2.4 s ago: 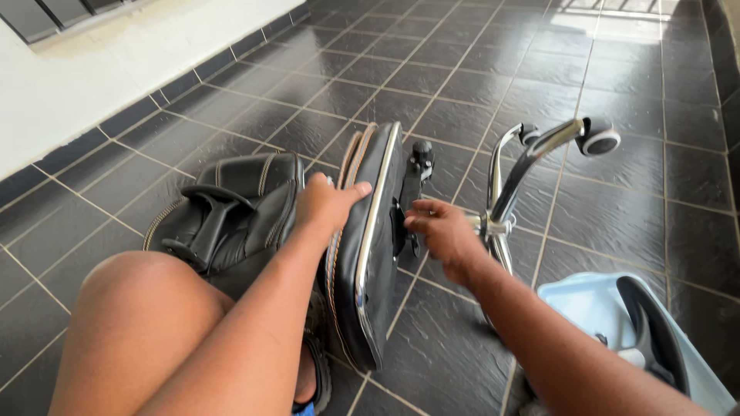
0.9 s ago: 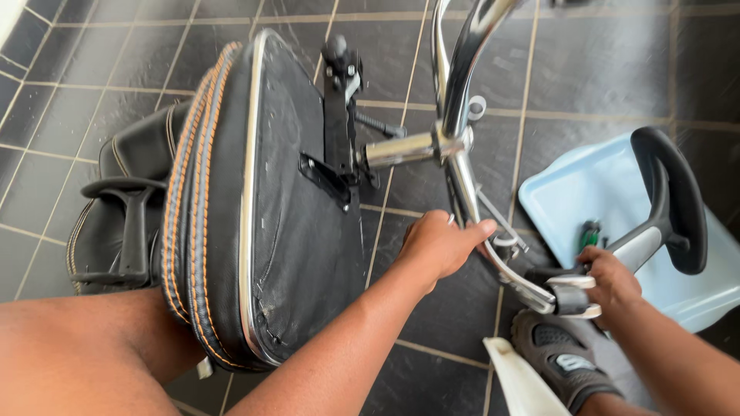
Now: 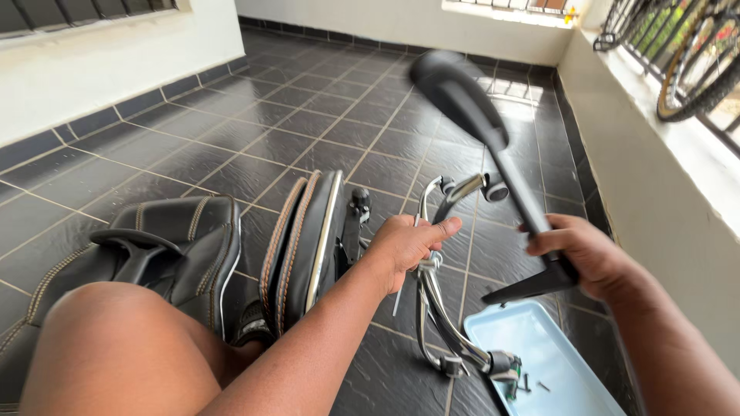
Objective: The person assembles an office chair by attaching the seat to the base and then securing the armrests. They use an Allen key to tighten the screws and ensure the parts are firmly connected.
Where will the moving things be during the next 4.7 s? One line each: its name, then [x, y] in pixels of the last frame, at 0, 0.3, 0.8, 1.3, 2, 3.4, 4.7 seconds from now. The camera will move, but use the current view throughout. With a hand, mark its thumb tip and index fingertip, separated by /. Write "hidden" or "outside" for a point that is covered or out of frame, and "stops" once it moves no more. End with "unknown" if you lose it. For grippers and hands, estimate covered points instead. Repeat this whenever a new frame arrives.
black and silver armrest: [504, 162] [372, 178] [297, 174] [264, 172] [248, 189] [264, 187] [268, 192]
silver Allen key: [400, 287] [391, 271] [341, 259] [312, 241] [315, 246] [321, 249] [312, 259]
black chair seat with chrome wheeled base: [345, 248] [336, 246] [336, 246] [336, 246] [327, 276] [333, 261] [341, 265]
left hand: [457, 225]/[438, 239] [423, 191]/[409, 215] [344, 183]/[338, 189] [304, 168]/[301, 179] [294, 177]/[288, 187] [308, 179]/[299, 196] [306, 188]/[299, 201]
right hand: [532, 247]/[521, 236] [437, 253]/[435, 241] [391, 183]/[398, 199] [363, 241]/[357, 263] [334, 267]/[326, 250] [326, 259]/[331, 302] [313, 271]/[326, 298]

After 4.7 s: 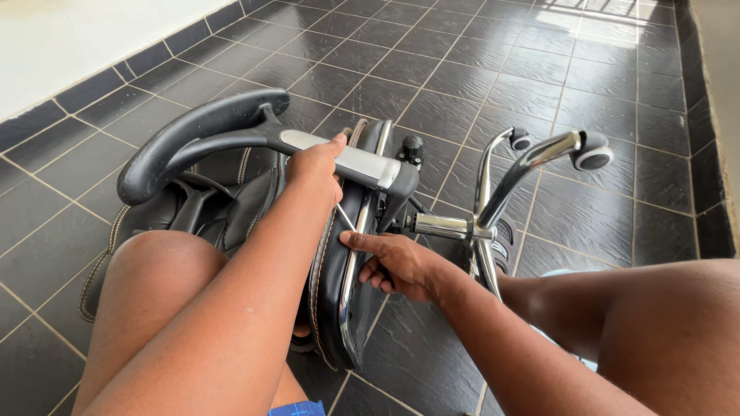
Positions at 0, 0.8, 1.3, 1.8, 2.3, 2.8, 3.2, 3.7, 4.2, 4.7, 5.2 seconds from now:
black and silver armrest: [294, 140] [279, 110] [279, 125] [286, 135] [292, 132] [290, 129] [285, 131] [284, 132] [294, 127] [298, 123] [292, 123]
silver Allen key: [343, 215] [335, 189] [333, 197] [337, 208] [342, 207] [342, 206] [334, 205] [325, 209] stops
black chair seat with chrome wheeled base: [377, 237] [371, 251] [377, 256] stops
left hand: [340, 133]/[332, 147] [326, 101]/[319, 114] [326, 114]/[319, 126] [333, 129]/[324, 140] [339, 122]/[327, 142] [337, 122]/[326, 143] [335, 125]/[323, 134] [335, 129]/[322, 138] [341, 130]/[329, 137] stops
right hand: [344, 235]/[356, 266] [314, 294]/[323, 304] [319, 293]/[333, 307] [404, 214]/[399, 213] [396, 219]/[395, 222] [395, 217]/[395, 219] [401, 216]/[395, 214] [407, 221]/[396, 215] [404, 221]/[397, 214] [408, 223]/[398, 214] [401, 224]/[393, 215]

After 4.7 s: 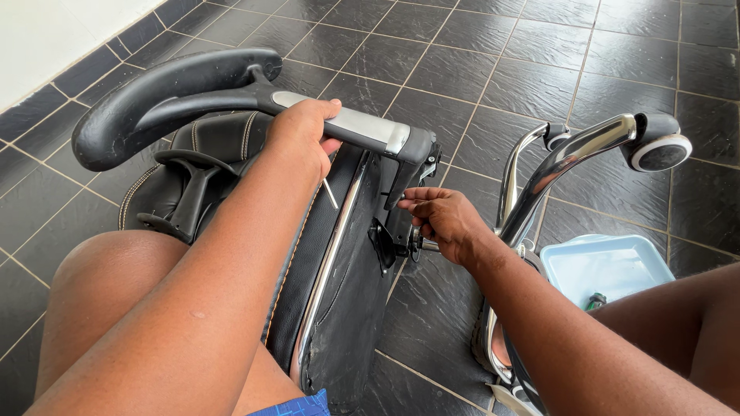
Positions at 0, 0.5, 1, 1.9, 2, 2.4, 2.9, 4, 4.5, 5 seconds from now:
black and silver armrest: [284, 101] [277, 102] [274, 100] [256, 126] [259, 125] [250, 121] [257, 125] [233, 136] [257, 132] [301, 93]
silver Allen key: [330, 192] [324, 193] [320, 190] [289, 199] [290, 198] [299, 198] [299, 199] [325, 116] [444, 157] [433, 183]
left hand: [337, 104]/[327, 111] [332, 102]/[321, 111] [328, 104]/[315, 110] [298, 127]/[281, 132] [298, 125]/[279, 132] [299, 120]/[272, 123] [297, 121]/[278, 128] [261, 91]/[292, 127] [299, 128]/[285, 133] [338, 105]/[327, 108]
right hand: [417, 205]/[405, 196] [409, 207]/[400, 196] [405, 208]/[396, 195] [388, 201]/[391, 201] [389, 202]/[392, 204] [391, 195]/[399, 199] [391, 197]/[398, 194] [322, 178]/[339, 179] [407, 176]/[428, 184] [406, 201]/[410, 204]

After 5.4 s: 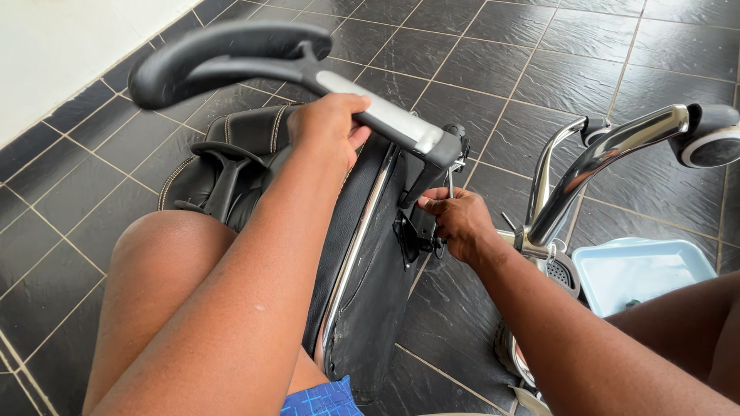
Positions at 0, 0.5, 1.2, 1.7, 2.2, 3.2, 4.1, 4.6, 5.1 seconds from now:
black and silver armrest: [330, 82] [294, 112] [289, 115] [273, 133] [287, 126] [293, 127] [297, 142] stops
silver Allen key: [451, 183] [453, 169] [447, 171] [447, 166] [443, 167] [443, 167] [478, 165] [460, 187] [462, 187]
small dark bolt: [417, 200] [421, 192] [421, 192] [419, 187] [418, 184] [421, 186] stops
left hand: [364, 100]/[349, 103] [342, 115]/[330, 114] [338, 121]/[335, 118] [330, 128]/[322, 133] [426, 154]/[345, 82] [417, 184]/[394, 106] [409, 181]/[391, 111] [403, 184]/[393, 117] [401, 183]/[391, 114]
right hand: [423, 198]/[426, 199] [421, 186]/[427, 190] [422, 183]/[423, 192] [419, 185]/[423, 189] [417, 185]/[422, 187] [416, 190]/[421, 190] [466, 158]/[449, 176] [456, 183]/[459, 185] [463, 182]/[457, 185]

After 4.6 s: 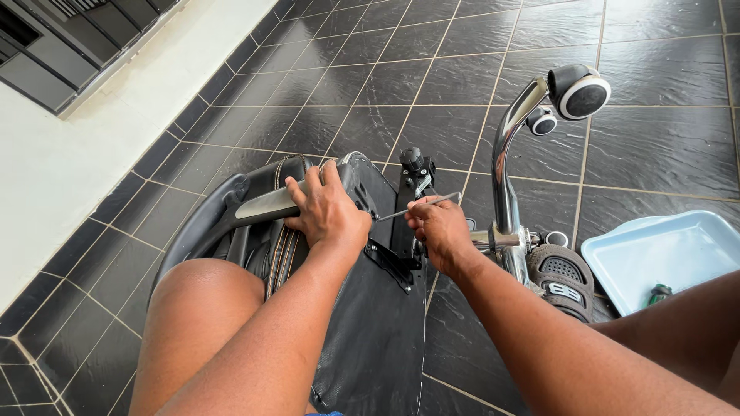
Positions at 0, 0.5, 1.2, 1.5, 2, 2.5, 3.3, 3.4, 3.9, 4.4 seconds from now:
left hand: [355, 220]/[332, 165] [354, 219]/[330, 162] [353, 220]/[330, 162] [354, 219]/[329, 162] [353, 221]/[329, 164] [350, 219]/[328, 163] [351, 221]/[327, 165] [354, 222]/[329, 164] [361, 181]/[326, 161] [286, 178]/[263, 218]
right hand: [411, 205]/[415, 206] [417, 204]/[413, 207] [434, 197]/[440, 191] [458, 191]/[429, 195] [467, 191]/[437, 217] [465, 196]/[447, 208] [462, 205]/[447, 205] [463, 202]/[447, 206] [463, 199]/[447, 212] [460, 200]/[458, 207]

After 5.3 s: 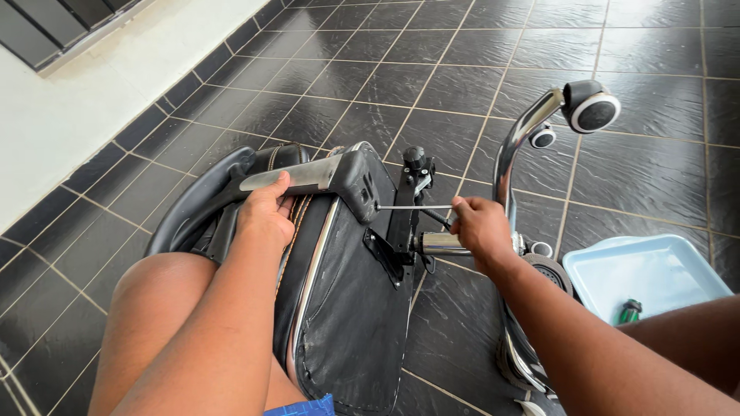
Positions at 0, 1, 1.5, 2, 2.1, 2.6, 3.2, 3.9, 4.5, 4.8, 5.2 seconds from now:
right hand: [457, 196]/[453, 211] [467, 202]/[458, 204] [457, 197]/[459, 219] [454, 205]/[459, 221] [459, 204]/[454, 221] [469, 193]/[454, 204] [467, 196]/[457, 214] [472, 186]/[454, 200] [472, 195]/[464, 211] [465, 194]/[470, 210] [459, 196]/[468, 200]

